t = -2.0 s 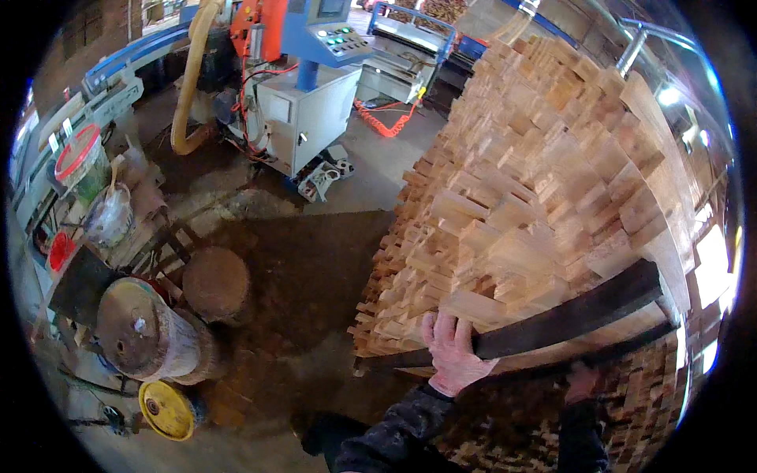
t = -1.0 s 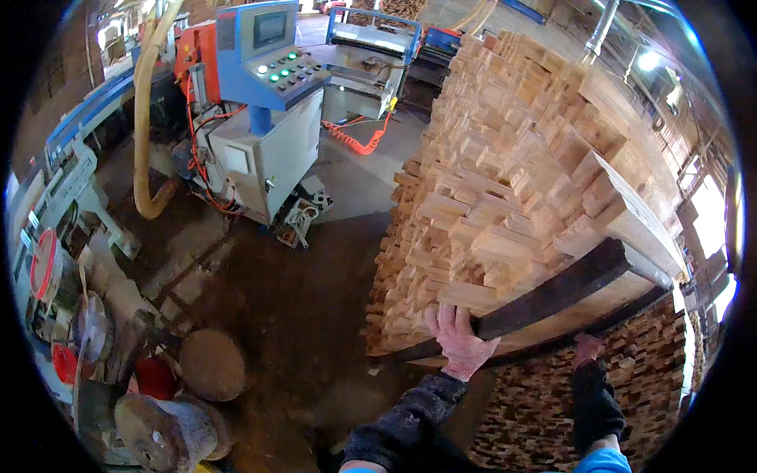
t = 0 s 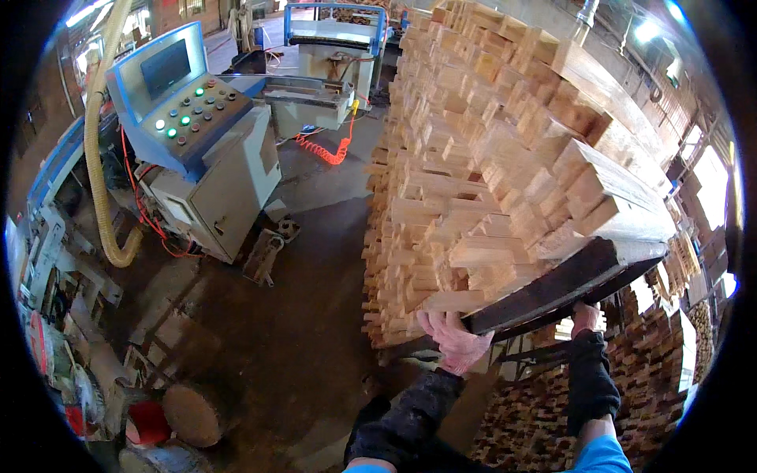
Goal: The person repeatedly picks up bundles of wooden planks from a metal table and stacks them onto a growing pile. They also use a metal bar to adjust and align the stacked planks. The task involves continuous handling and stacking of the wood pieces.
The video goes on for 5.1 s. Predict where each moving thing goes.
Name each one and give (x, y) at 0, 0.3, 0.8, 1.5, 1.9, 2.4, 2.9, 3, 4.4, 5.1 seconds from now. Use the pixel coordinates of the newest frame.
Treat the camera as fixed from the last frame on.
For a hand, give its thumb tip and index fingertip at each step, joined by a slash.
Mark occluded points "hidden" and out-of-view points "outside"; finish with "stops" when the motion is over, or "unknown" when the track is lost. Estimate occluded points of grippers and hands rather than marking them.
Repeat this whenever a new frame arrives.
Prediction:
cart stacked with wooden planks: (503, 195) (499, 189) (433, 154) (396, 141) (396, 143) (467, 144) (465, 143) (458, 147) (456, 144) (440, 137)
left hand: (495, 322)/(451, 297) (491, 318)/(451, 294) (437, 271)/(405, 246) (409, 212)/(386, 197) (413, 206)/(390, 184) (433, 194)/(405, 171) (436, 198)/(407, 174) (433, 198)/(404, 174) (418, 193)/(389, 169) (441, 300)/(435, 297)
right hand: (574, 302)/(577, 295) (572, 299)/(576, 291) (545, 270)/(554, 261) (517, 229)/(523, 222) (507, 219)/(515, 215) (522, 208)/(526, 205) (535, 216)/(536, 212) (532, 218)/(534, 212) (528, 226)/(533, 217) (507, 229)/(510, 222)

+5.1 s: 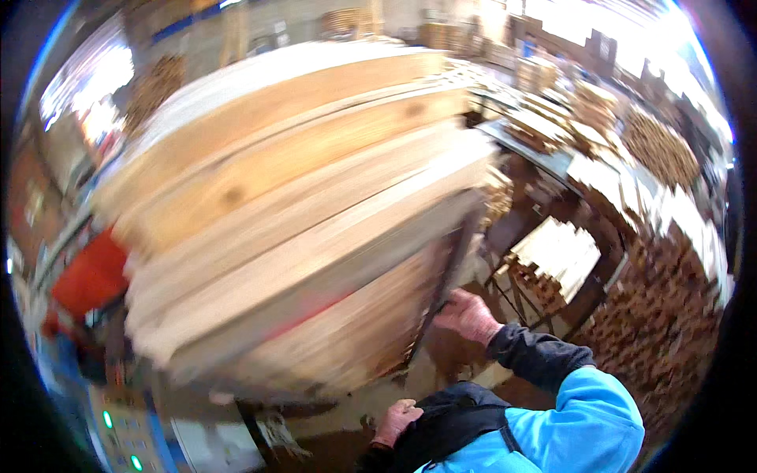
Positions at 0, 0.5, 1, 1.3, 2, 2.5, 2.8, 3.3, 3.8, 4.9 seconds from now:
cart stacked with wooden planks: (302, 225) (255, 210) stops
bundle of wooden planks: hidden hidden hidden hidden (336, 24) (336, 24) (336, 24) (316, 38) (318, 38) (348, 52)
left hand: (419, 408)/(413, 401) (503, 300)/(494, 296) (468, 257)/(458, 255) (431, 249)/(422, 257) (390, 171)/(384, 175) (372, 91)/(357, 88) (362, 66)/(363, 59) (346, 61)/(340, 60) (334, 69)/(331, 63) (368, 59)/(352, 67)
right hand: (439, 318)/(438, 302) (503, 249)/(495, 275) (443, 208)/(437, 213) (406, 218)/(400, 222) (356, 108)/(348, 112) (320, 42)/(303, 30) (313, 51)/(286, 47) (287, 64)/(280, 67) (302, 45)/(274, 51) (332, 46)/(314, 55)

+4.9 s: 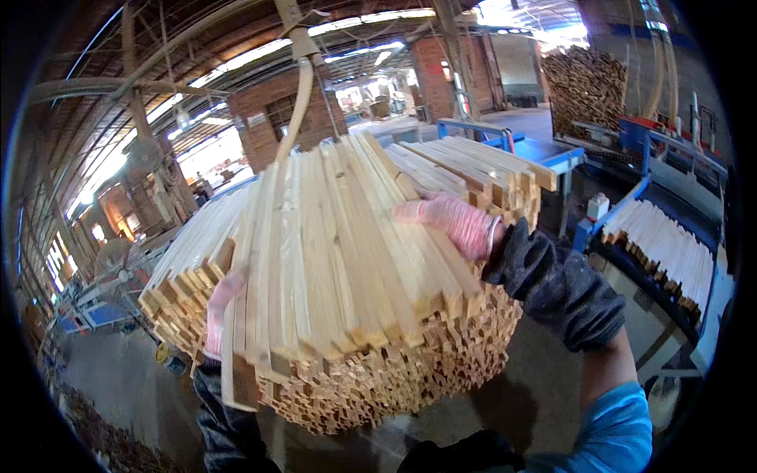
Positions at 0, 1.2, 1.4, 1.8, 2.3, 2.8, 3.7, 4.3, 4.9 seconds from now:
bundle of wooden planks: (345, 254) (697, 238) (720, 295) hidden hidden hidden hidden hidden hidden
single wooden strip: hidden hidden hidden hidden hidden hidden (722, 281) (715, 313) hidden
left hand: (239, 276)/(255, 267) (647, 282)/(648, 250) (696, 301)/(700, 273) unknown
right hand: (401, 213)/(389, 206) (711, 302)/(721, 278) unknown

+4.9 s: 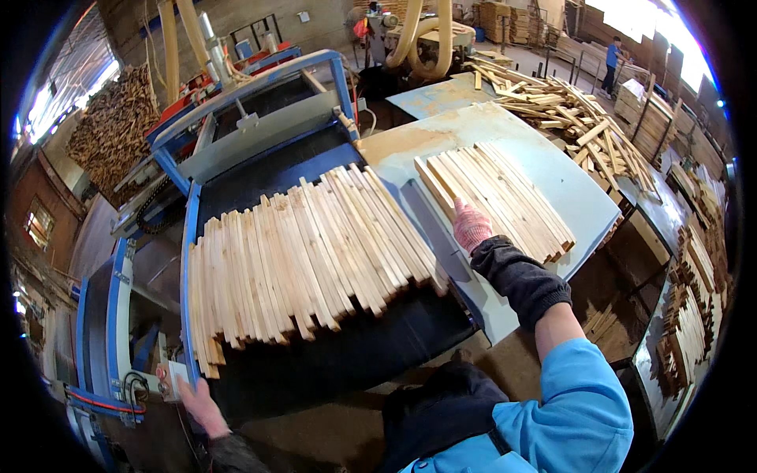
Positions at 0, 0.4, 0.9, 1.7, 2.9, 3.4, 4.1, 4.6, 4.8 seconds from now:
bundle of wooden planks: (503, 203) (503, 203) (506, 201) (487, 217) (443, 250) (258, 341) (230, 376) stops
single wooden strip: (438, 194) (462, 200) (464, 210) hidden hidden hidden hidden hidden hidden
left hand: (198, 383)/(178, 374) (363, 405)/(368, 398) (398, 440)/(402, 444) (427, 381)/(432, 372) (438, 293)/(408, 276) (252, 362)/(224, 359) unknown
right hand: (459, 217)/(460, 203) (481, 220)/(480, 209) (479, 225)/(478, 210) (509, 190)/(514, 174) (476, 217)/(484, 224) (304, 313)/(316, 315) (251, 359)/(239, 338) unknown

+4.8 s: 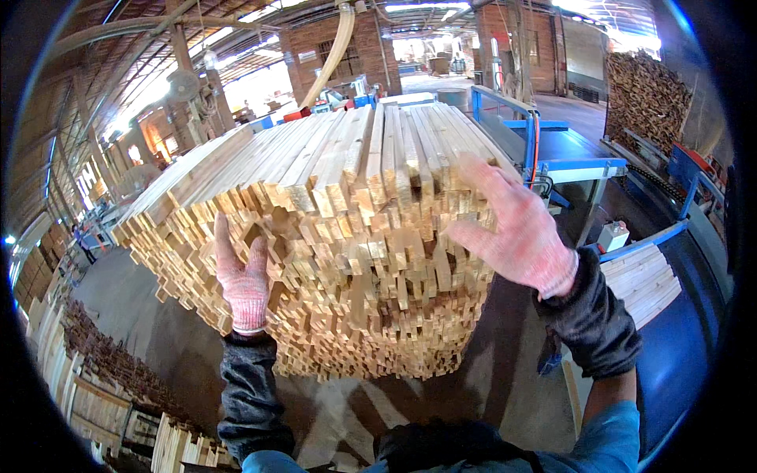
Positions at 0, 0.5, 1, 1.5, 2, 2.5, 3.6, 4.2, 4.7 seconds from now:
bundle of wooden planks: (310, 160) (310, 160) (313, 167) (321, 168) (322, 169) (312, 174) (309, 222) (317, 243) (284, 200)
left hand: (257, 244)/(222, 217) (250, 222)/(213, 197) (248, 220)/(211, 200) (249, 217)/(226, 186) (252, 217)/(223, 178) (238, 227)/(219, 197) (194, 201)/(220, 199) (197, 258)/(230, 242) (227, 282)/(233, 274)
right hand: (459, 231)/(470, 162) (387, 220)/(377, 151) (399, 213)/(378, 154) (395, 202)/(372, 154) (373, 215)/(358, 156) (374, 207)/(354, 167) (361, 195)/(356, 217) (344, 272)/(367, 231) (349, 284)/(384, 199)

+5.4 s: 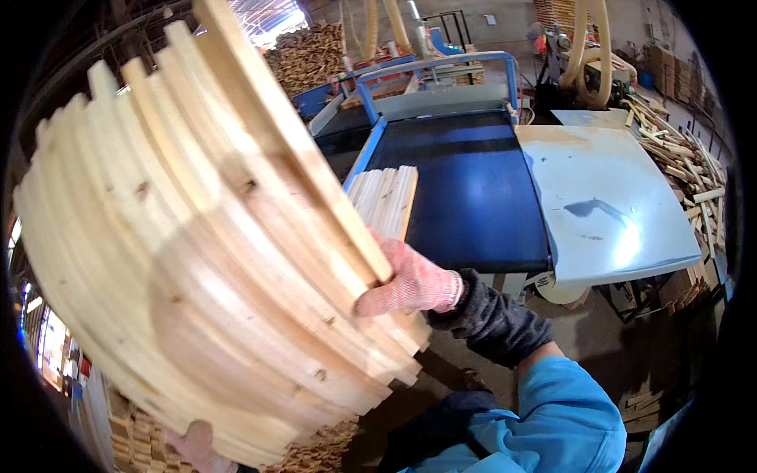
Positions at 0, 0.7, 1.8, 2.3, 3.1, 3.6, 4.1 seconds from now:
bundle of wooden planks: (213, 260) (482, 209) (423, 224) stops
bundle of wooden planks: (134, 320) (134, 320) (134, 320) (134, 320) (128, 347) (140, 361) (150, 378)
left hand: (195, 429)/(164, 401) (446, 247)/(434, 224) (398, 304)/(397, 303) (181, 454)/(171, 446) (132, 407)/(99, 401) (133, 424)/(104, 411) (130, 453)/(104, 427)
right hand: (351, 321)/(329, 229) (540, 241)/(535, 233) (507, 229)/(506, 219) (325, 291)/(313, 266) (146, 359)/(137, 321) (167, 372)/(142, 340) (134, 341)/(138, 348)

